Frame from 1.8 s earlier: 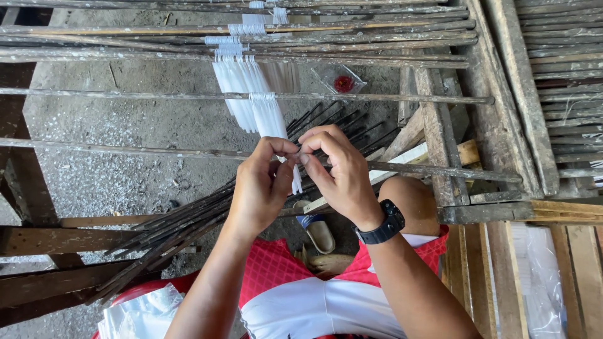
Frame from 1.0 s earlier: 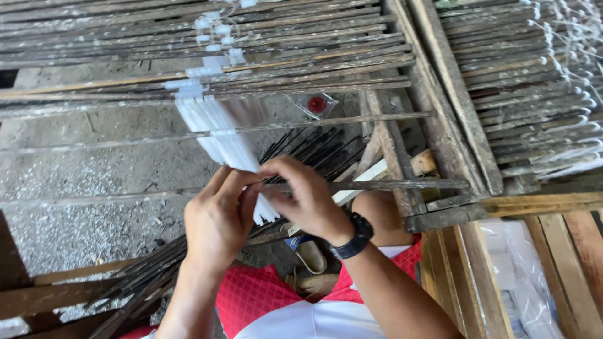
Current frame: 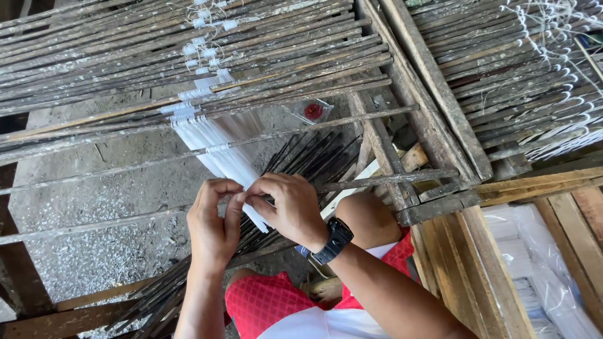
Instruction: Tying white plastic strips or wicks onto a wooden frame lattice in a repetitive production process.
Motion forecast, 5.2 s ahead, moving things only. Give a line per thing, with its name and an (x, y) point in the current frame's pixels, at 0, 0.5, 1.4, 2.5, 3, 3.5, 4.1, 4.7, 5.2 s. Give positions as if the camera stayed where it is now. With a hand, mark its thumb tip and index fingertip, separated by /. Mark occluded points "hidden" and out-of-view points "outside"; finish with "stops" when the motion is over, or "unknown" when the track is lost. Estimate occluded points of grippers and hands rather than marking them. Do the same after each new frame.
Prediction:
wooden rod with hanging white candles: (245, 198) (242, 204) (244, 203) (243, 205) (229, 216) (238, 214) (249, 212) (247, 216) (247, 223)
left hand: (238, 191)/(236, 190) (242, 199)/(241, 201) (234, 212)/(236, 207) (223, 223)/(208, 202) (190, 225)/(173, 215) (201, 222)/(181, 208) (202, 225)/(185, 213) (199, 228)/(183, 216) (193, 238)/(175, 225)
right hand: (248, 198)/(248, 198) (249, 197)/(253, 194) (257, 188)/(257, 187) unknown

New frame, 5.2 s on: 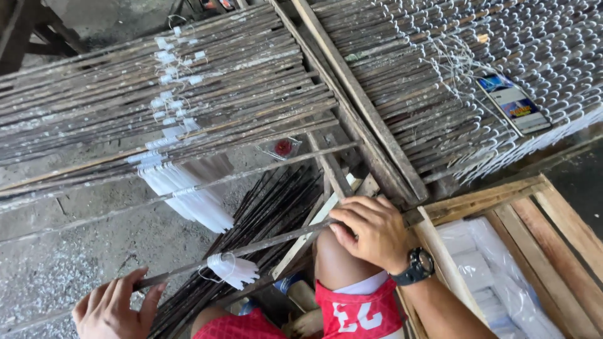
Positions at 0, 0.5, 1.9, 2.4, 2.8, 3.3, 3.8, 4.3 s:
wooden rod with hanging white candles: (217, 261) (212, 270) hidden hidden hidden outside (159, 37) (163, 44)
left hand: (163, 283)/(143, 271) (147, 296)/(126, 274) unknown
right hand: (333, 222)/(331, 214) (334, 229)/(331, 224) (372, 88)/(382, 50) (289, 27)/(295, 4) (284, 21)/outside (281, 13)/outside (283, 16)/outside (282, 22)/outside

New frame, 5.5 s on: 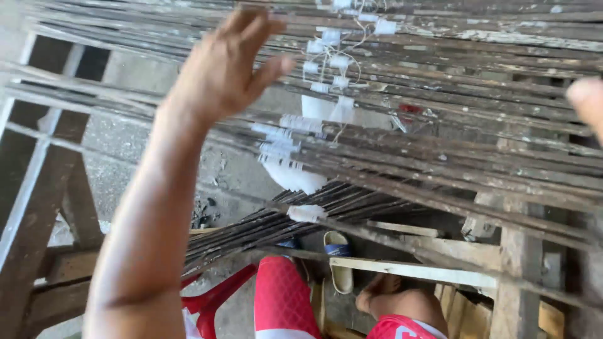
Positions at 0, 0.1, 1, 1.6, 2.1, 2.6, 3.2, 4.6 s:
wooden rod with hanging white candles: (281, 162) (281, 162) (281, 162) (281, 162) (281, 162) (273, 198) (270, 225) (270, 225)
bunch of wooden rods with white candles: (281, 137) (281, 137) (280, 158) (281, 153) (284, 154) (278, 176) (274, 183) (259, 188)
left hand: (293, 60)/(287, 21) (264, 124)/(256, 84) (267, 135)/(251, 123) (265, 124)/(260, 117) (264, 98)/(250, 108) (262, 126)/(251, 125) (259, 144)/(256, 134) (239, 137)/(224, 121)

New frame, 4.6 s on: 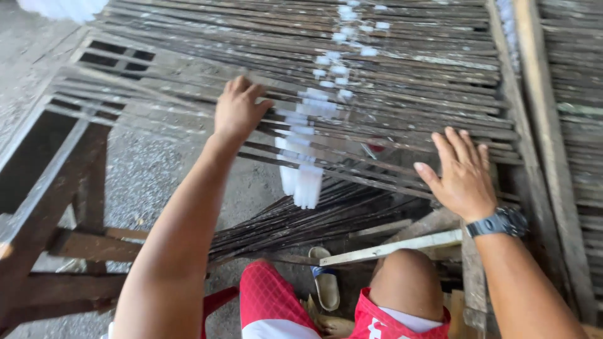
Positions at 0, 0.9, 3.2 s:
left hand: (272, 103)/(262, 91) (263, 134)/(254, 126) unknown
right hand: (420, 166)/(436, 134) (433, 162)/(437, 158) (596, 332)/outside

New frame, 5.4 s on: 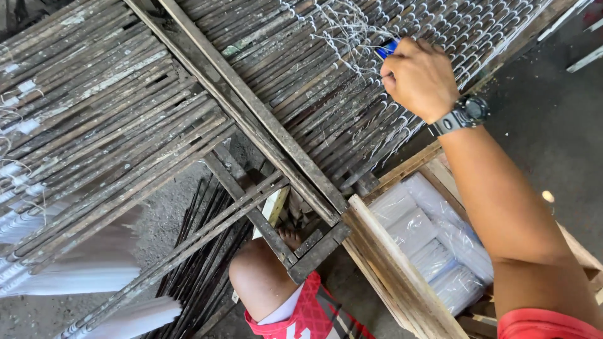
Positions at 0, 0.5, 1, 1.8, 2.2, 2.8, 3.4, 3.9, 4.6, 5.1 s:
wooden rod with hanging white candles: hidden hidden (75, 338) outside outside outside outside outside outside outside
wooden rod with hanging white candles: hidden hidden (63, 338) outside stops
short piece of white string: hidden hidden (365, 8) (239, 282) outside outside outside outside outside outside
right hand: (383, 77)/(385, 76) (381, 59)/(381, 63) outside (239, 333)/(247, 338) outside outside outside outside outside outside

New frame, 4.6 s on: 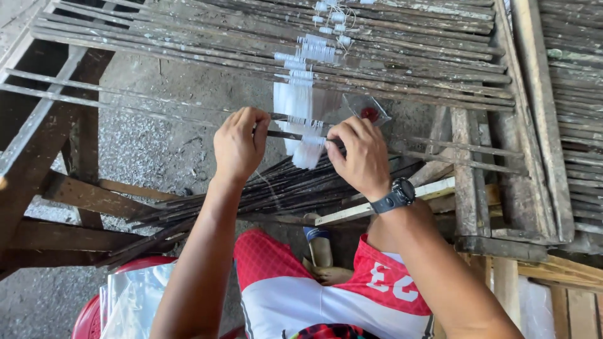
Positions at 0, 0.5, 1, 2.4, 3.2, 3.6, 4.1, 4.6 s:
wooden rod with hanging white candles: (313, 140) (311, 147) (340, 152) (337, 149) (335, 148) (337, 148) (340, 148) (343, 150)
short piece of white string: (269, 186) (278, 184) (283, 173) (270, 179) (296, 197) (302, 195) (317, 195) (338, 154)
left hand: (265, 118)/(263, 123) (265, 127)/(263, 127) (263, 125)/(263, 128) (265, 123)/(264, 127) (314, 150)/(313, 151) (316, 148)/(314, 150) (329, 148)/(327, 150) (340, 156)/(336, 148)
right hand: (327, 142)/(331, 138) (309, 149)/(315, 149) (342, 154)/(346, 150) (345, 147)/(346, 150) (350, 146)/(351, 149) (350, 144)/(351, 148) (350, 144)/(351, 148) (357, 149)/(348, 150)

